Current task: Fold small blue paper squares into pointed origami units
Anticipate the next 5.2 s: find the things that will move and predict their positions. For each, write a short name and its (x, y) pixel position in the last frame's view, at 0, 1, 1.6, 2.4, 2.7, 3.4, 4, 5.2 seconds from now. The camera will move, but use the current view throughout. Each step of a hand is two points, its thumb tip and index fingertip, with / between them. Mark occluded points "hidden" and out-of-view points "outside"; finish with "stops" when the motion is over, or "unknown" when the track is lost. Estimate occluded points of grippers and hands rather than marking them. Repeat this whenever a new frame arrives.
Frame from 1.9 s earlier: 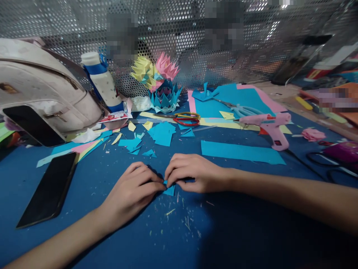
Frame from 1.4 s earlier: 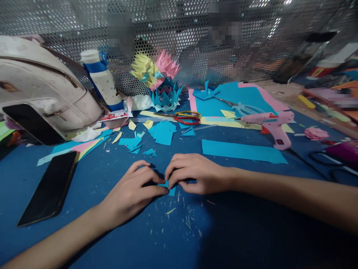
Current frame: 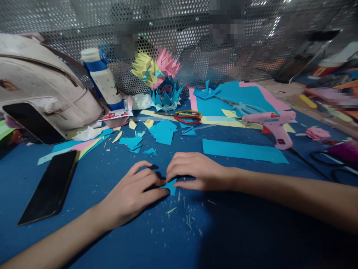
left hand: (159, 191)/(171, 192) (170, 190)/(172, 189) (169, 191)/(172, 191) (158, 190)/(167, 187) (161, 193)/(168, 189) (161, 194)/(168, 192) (164, 195)/(173, 191) (165, 195)/(174, 192)
right hand: (174, 186)/(167, 183) (173, 184)/(168, 181) (173, 185)/(169, 182) (174, 186)/(166, 182) (174, 185)/(167, 182) (175, 188)/(167, 183) (175, 186)/(168, 184) (176, 176)/(169, 182)

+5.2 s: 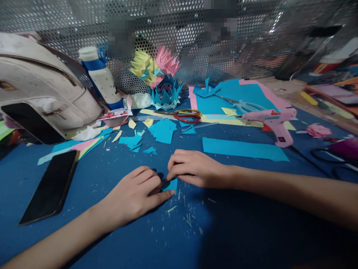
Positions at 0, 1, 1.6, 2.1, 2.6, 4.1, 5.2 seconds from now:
small folded blue paper square: (171, 185) (169, 185) (172, 183) (170, 184) (174, 187) (174, 189) (172, 194)
left hand: (166, 194)/(174, 191) (161, 220)/(174, 195) (166, 210)/(178, 191) (163, 220)/(178, 195) (161, 209)/(184, 190) (168, 182)/(169, 179) (164, 186)/(169, 184)
right hand: (176, 175)/(169, 181) (177, 178)/(176, 178) (185, 175)/(187, 178) (182, 168)/(185, 176) (185, 166)/(181, 177) (177, 181)/(178, 180) (177, 185)/(175, 185)

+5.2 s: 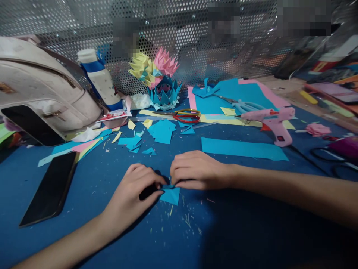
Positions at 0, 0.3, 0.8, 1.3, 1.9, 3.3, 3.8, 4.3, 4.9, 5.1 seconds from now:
left hand: (163, 186)/(167, 185) (161, 195)/(173, 196) (166, 202)/(175, 201) (169, 208)/(176, 205) (168, 210)/(177, 205) (163, 233)/(173, 206) (165, 234)/(176, 207) (167, 227)/(173, 206) (166, 192)/(165, 187) (165, 192)/(162, 187)
right hand: (176, 186)/(173, 186) (182, 191)/(175, 193) (182, 189)/(179, 195) (182, 188)/(180, 197) (183, 188)/(180, 197) (179, 202)/(173, 193) unknown

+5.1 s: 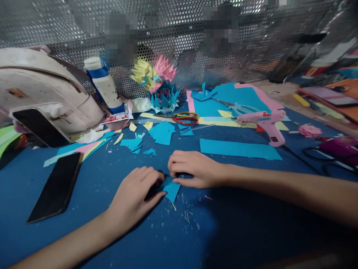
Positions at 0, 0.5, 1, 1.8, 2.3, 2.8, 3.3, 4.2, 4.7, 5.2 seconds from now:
small folded blue paper square: (171, 190) (172, 187) (172, 189) (170, 187) (169, 181) (170, 185) (172, 186) (150, 175) (141, 173) (130, 160)
scissors with red and yellow handles: (179, 118) (179, 118) (179, 118) (179, 118) (179, 118) (179, 118) (179, 118) (178, 117) (179, 130) (182, 171)
left hand: (165, 189)/(163, 185) (165, 189)/(170, 182) (166, 190)/(170, 183) (161, 184)/(170, 178) (159, 182)/(162, 163) (157, 180)/(162, 162) (160, 185)/(168, 175) (157, 174)/(152, 177) (151, 167)/(145, 181) (137, 157)/(138, 190)
right hand: (174, 181)/(176, 180) (174, 177)/(177, 179) (174, 180)/(176, 179) (175, 179)/(178, 181) (175, 172)/(179, 177) (174, 180)/(172, 179) (175, 175)/(179, 178) (187, 119)/(186, 116) unknown

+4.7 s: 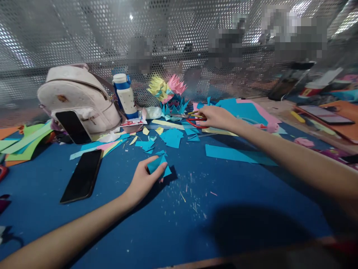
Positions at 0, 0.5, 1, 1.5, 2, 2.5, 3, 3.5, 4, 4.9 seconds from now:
small folded blue paper square: (159, 167) (152, 155) (154, 154) (155, 154) (154, 153) (155, 154) (155, 153) (159, 157) (160, 159) (165, 162)
scissors with red and yellow handles: (191, 136) (198, 160) (197, 176) (197, 178) (197, 179) (196, 179) (197, 179) (204, 145) (198, 131) (200, 133)
left hand: (168, 162)/(161, 174) (158, 153)/(157, 179) (160, 154)/(157, 173) (161, 154)/(158, 174) (159, 153)/(156, 171) (161, 154)/(158, 174) (162, 153)/(158, 173) (165, 157)/(159, 173) (166, 159)/(167, 169) (173, 165)/(169, 152)

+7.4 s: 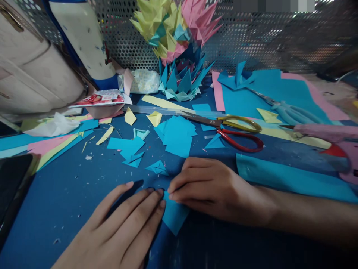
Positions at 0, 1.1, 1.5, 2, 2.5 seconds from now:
left hand: (154, 235)/(166, 209) (163, 243)/(174, 207) (163, 242)/(174, 208) (160, 241)/(172, 212) (159, 244)/(178, 218)
right hand: (179, 203)/(172, 202) (177, 215)/(173, 200) (181, 213)/(189, 211) (181, 172)/(184, 189) (175, 194)/(182, 190)

